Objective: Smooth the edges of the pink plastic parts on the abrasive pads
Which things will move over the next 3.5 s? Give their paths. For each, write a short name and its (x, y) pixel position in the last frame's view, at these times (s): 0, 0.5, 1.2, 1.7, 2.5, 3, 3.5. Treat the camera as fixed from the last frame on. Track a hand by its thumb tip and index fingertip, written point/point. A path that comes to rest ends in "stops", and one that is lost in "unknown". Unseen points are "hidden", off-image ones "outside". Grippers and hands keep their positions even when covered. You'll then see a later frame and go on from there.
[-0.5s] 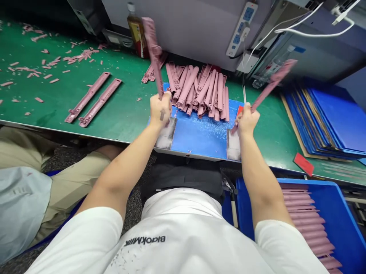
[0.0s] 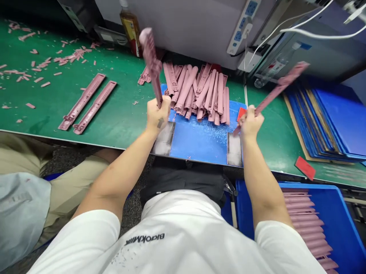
long pink plastic part: (154, 74) (159, 88) (10, 175) (155, 82) (151, 153) (177, 84) (185, 81)
long pink plastic part: (272, 96) (258, 104) (300, 166) (274, 121) (272, 143) (226, 91) (209, 84)
left hand: (175, 93)/(164, 109) (167, 93)/(159, 104) (105, 140)/(118, 137) (172, 105)/(163, 120) (174, 119)/(172, 131) (195, 69)/(195, 63) (162, 96)/(169, 90)
right hand: (250, 99)/(247, 117) (255, 109)/(249, 120) (278, 152)/(260, 151) (249, 126)/(248, 140) (251, 123)/(242, 134) (213, 69)/(215, 72) (200, 74)/(198, 77)

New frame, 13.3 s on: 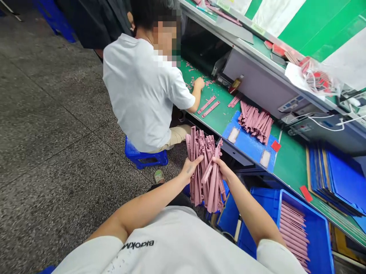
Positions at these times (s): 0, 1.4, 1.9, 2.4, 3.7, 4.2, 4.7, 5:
bundle of pink plastic parts: (205, 169) (214, 112) (217, 114) (218, 115) (214, 112) (215, 111) (213, 113) (215, 110)
left hand: (204, 156)/(199, 154) (221, 111)/(221, 113) (233, 114)/(234, 120) unknown
right hand: (209, 159)/(206, 159) (212, 108)/(203, 107) (216, 108)/(204, 105) (215, 105)/(204, 101) (233, 101)/(233, 101) (233, 107)/(232, 108) (226, 115)/(225, 116) (233, 103)/(231, 103)

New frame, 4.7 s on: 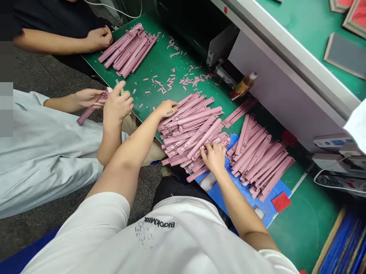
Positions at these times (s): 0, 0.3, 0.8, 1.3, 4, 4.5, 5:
bundle of pink plastic parts: (192, 132) (190, 133) (192, 134) (193, 139) (193, 142) stops
left hand: (180, 104)/(177, 105) (162, 124)/(160, 117) unknown
right hand: (201, 150)/(202, 147) (215, 132)/(216, 127) (214, 123)/(218, 121) (203, 104)/(208, 101) unknown

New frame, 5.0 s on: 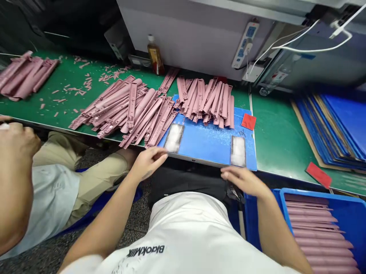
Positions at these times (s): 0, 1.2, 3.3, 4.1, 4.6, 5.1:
long pink plastic part: hidden (169, 101) (264, 103) (271, 125) (272, 125) (302, 144)
long pink plastic part: hidden hidden (144, 82) (199, 121) (170, 104) (158, 111)
left hand: (166, 152)/(167, 150) (139, 128)/(145, 124) (182, 107)/(172, 114) (191, 126)/(179, 139) (184, 121)/(173, 138) (179, 121)/(169, 139)
right hand: (224, 172)/(222, 172) (162, 100)/(170, 107) (251, 123)/(252, 135) (239, 135)/(240, 151) (241, 137)/(240, 152) (266, 140)/(256, 151)

